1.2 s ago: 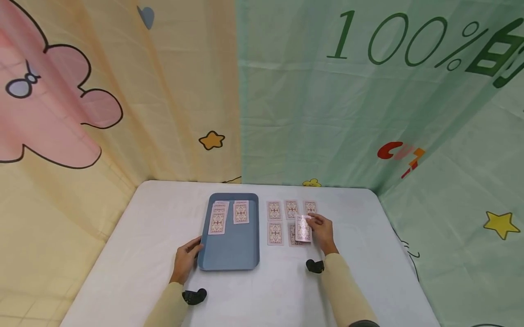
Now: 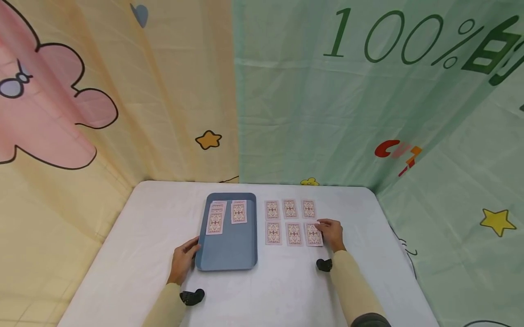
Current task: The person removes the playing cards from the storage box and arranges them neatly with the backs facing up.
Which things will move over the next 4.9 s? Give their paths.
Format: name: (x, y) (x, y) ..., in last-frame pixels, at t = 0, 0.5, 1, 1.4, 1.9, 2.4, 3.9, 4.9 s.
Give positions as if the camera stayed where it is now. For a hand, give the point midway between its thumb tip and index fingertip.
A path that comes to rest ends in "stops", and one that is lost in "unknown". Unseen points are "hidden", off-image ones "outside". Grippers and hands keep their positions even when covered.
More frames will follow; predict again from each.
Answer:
right hand: (316, 224) (316, 225) (314, 222) (296, 217) (277, 213) (261, 210) (231, 212) (216, 218)

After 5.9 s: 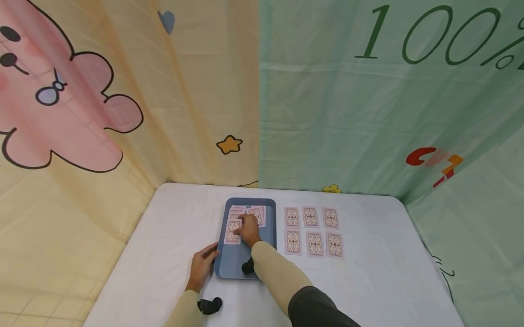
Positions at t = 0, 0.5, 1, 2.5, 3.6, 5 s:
pink-backed playing card: (232, 233) (233, 232) (241, 233) (269, 235) (305, 231) (347, 220)
right hand: (233, 226) (234, 222) (242, 221) (270, 223) (307, 219) (351, 212)

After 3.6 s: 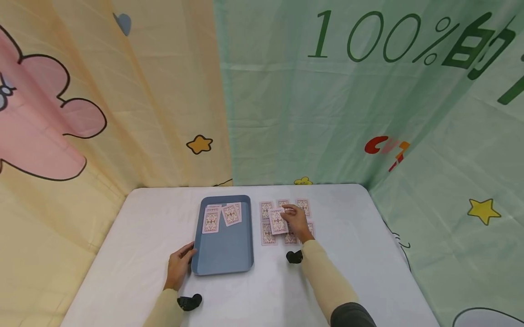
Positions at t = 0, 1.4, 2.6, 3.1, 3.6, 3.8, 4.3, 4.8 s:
pink-backed playing card: (278, 222) (317, 209) stops
right hand: (280, 211) (321, 201) (325, 202) (306, 204) (278, 208) (268, 209) (245, 211) (230, 213)

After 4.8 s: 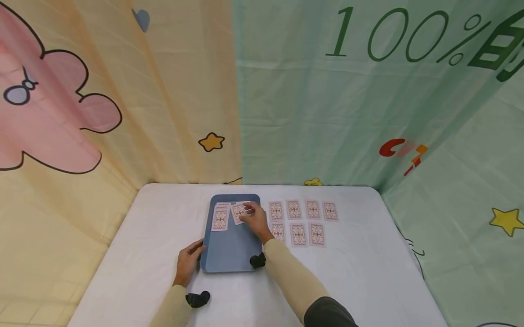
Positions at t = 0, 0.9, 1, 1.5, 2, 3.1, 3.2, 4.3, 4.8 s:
pink-backed playing card: (219, 220) (219, 220) (219, 220) (220, 222) (219, 222) (221, 224) (226, 224) (258, 226) (275, 228)
right hand: (239, 211) (223, 214) (222, 214) (220, 216) (219, 218) (223, 214) (227, 213) (258, 215) (275, 215)

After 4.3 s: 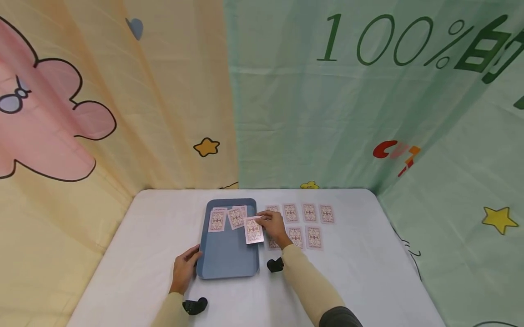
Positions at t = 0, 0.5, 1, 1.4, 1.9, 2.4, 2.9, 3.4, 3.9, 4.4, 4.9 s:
pink-backed playing card: (254, 230) (271, 231) (293, 231) (311, 234) (333, 235) stops
right hand: (254, 218) (271, 218) (294, 219) (314, 222) (337, 224) (337, 228) (339, 230) (335, 223) (304, 212) (279, 209) (259, 208)

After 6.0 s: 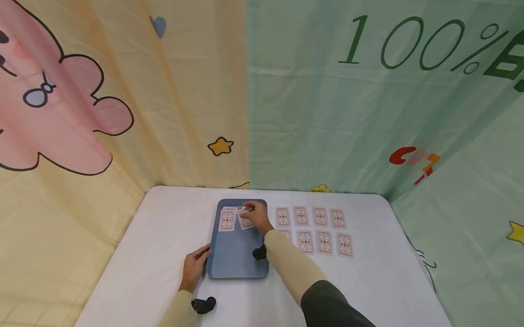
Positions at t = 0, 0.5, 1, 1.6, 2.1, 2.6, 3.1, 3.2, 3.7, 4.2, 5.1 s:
pink-backed playing card: (227, 221) (227, 221) (226, 221) (226, 222) (226, 225) (232, 225) (245, 232) (247, 232) (256, 238) (268, 248) (287, 261)
right hand: (239, 211) (229, 214) (226, 215) (225, 218) (225, 218) (232, 215) (243, 221) (245, 222) (255, 228) (267, 237) (286, 248)

